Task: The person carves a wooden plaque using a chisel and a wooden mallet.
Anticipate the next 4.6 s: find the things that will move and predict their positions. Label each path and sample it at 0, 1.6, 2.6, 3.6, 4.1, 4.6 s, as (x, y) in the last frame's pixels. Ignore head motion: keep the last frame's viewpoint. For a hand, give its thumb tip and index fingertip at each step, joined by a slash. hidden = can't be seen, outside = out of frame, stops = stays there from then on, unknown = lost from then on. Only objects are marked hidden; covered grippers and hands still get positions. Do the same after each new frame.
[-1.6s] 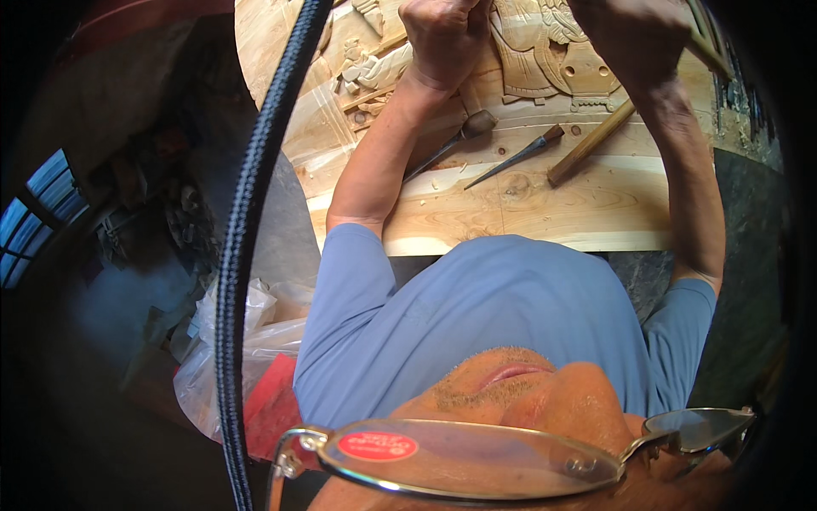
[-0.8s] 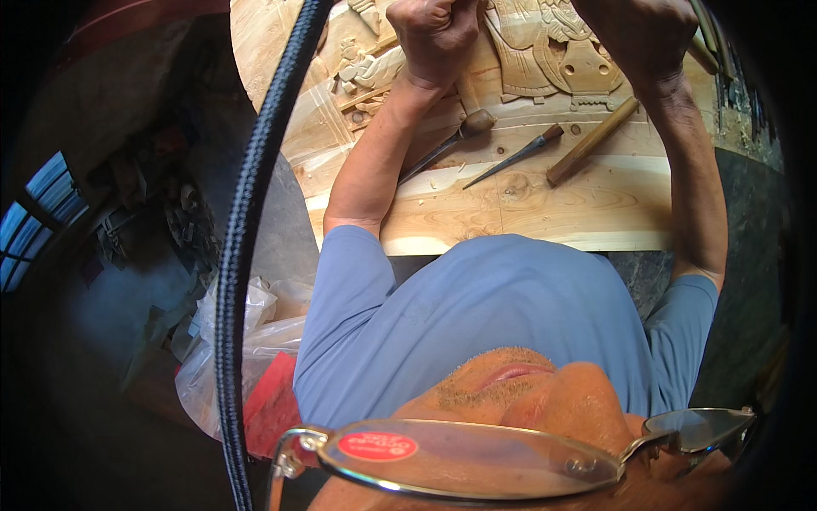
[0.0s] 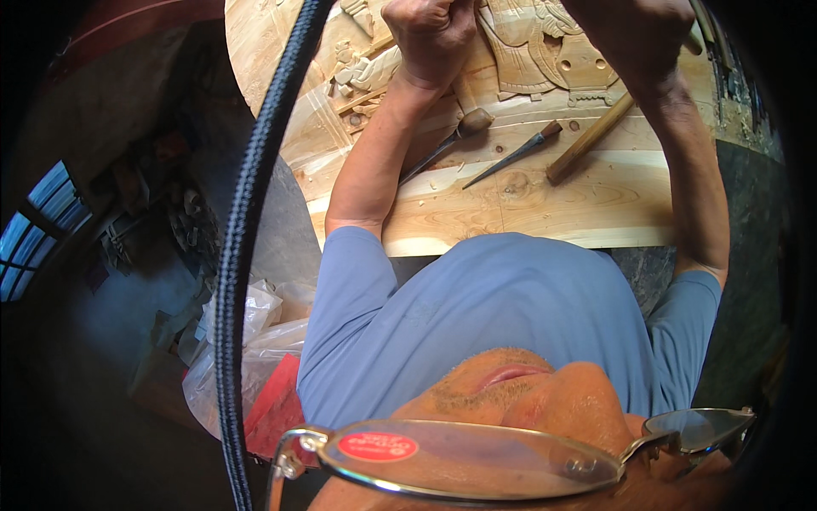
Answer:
left hand: outside outside (487, 14)/outside outside stops

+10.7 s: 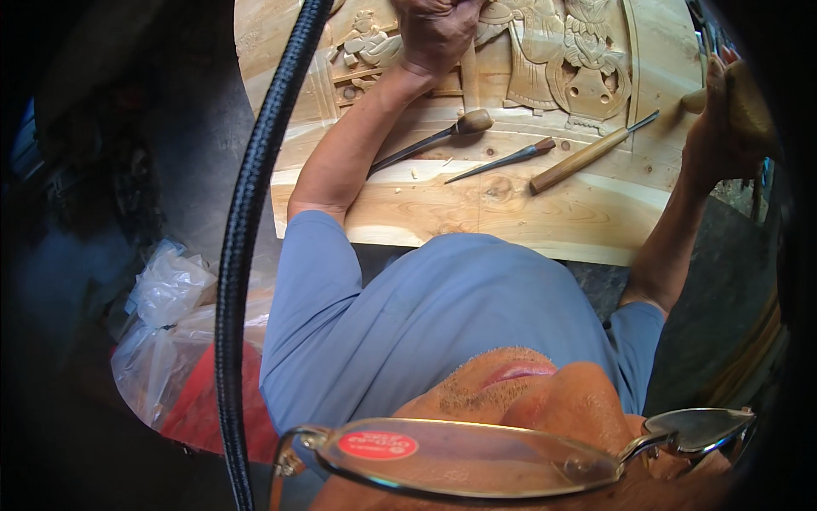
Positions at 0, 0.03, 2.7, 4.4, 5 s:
wooden mallet: (743, 105) (742, 105) (697, 82) hidden (690, 81)

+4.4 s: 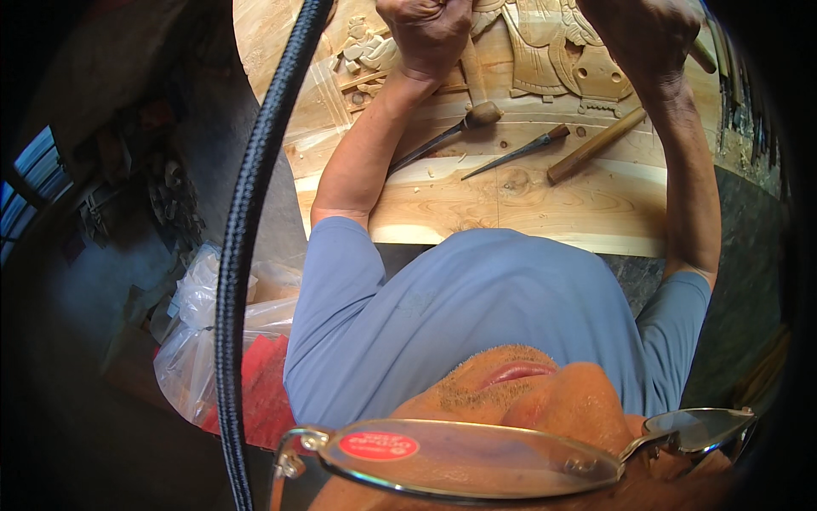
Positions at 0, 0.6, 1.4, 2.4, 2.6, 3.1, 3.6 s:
wooden mallet: hidden (699, 50) (698, 56) (700, 58) (700, 58) (706, 66) (681, 38)
carving chisel: (443, 3) (444, 4) (445, 5) (440, 2) (441, 2) (427, 6) (413, 9)

